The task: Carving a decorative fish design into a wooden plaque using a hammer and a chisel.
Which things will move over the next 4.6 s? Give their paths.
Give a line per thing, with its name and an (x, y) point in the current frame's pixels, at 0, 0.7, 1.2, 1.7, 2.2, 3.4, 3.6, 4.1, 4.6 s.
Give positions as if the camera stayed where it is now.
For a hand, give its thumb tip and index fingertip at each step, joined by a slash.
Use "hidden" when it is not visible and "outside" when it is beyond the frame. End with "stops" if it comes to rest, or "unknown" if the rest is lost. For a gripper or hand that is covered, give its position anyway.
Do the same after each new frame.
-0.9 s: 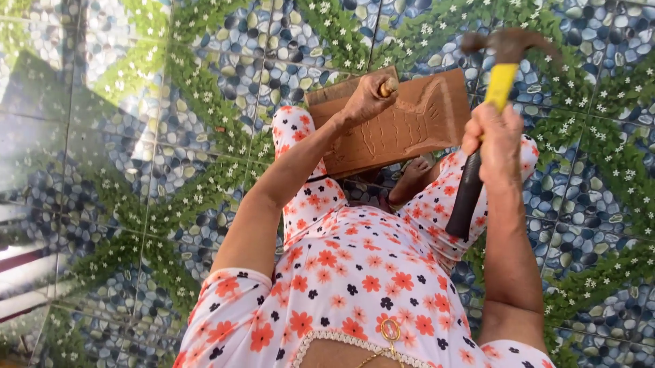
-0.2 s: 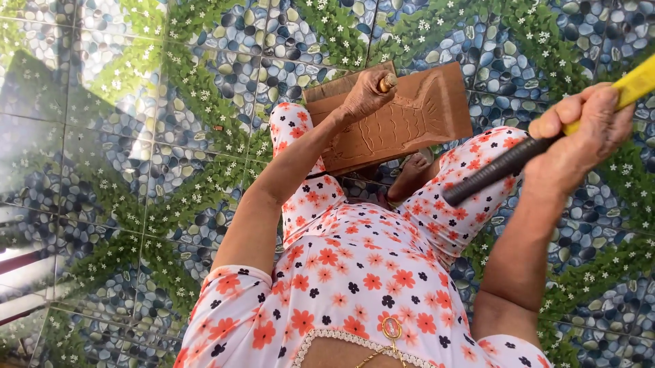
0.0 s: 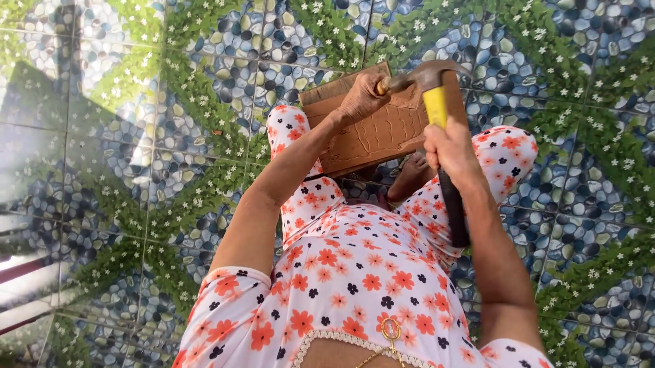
claw hammer with yellow and black handle: (440, 125) (436, 125) (536, 99) (497, 103) (564, 98) (542, 96) (531, 90) (483, 99) (569, 92)
right hand: (425, 131)/(426, 130) (426, 123)/(423, 123) (523, 94)/(515, 100) (483, 100)/(482, 111) (545, 93)/(543, 110) (537, 84)/(524, 101) (519, 78)/(510, 94) (471, 90)/(472, 104) (564, 70)/(557, 82)

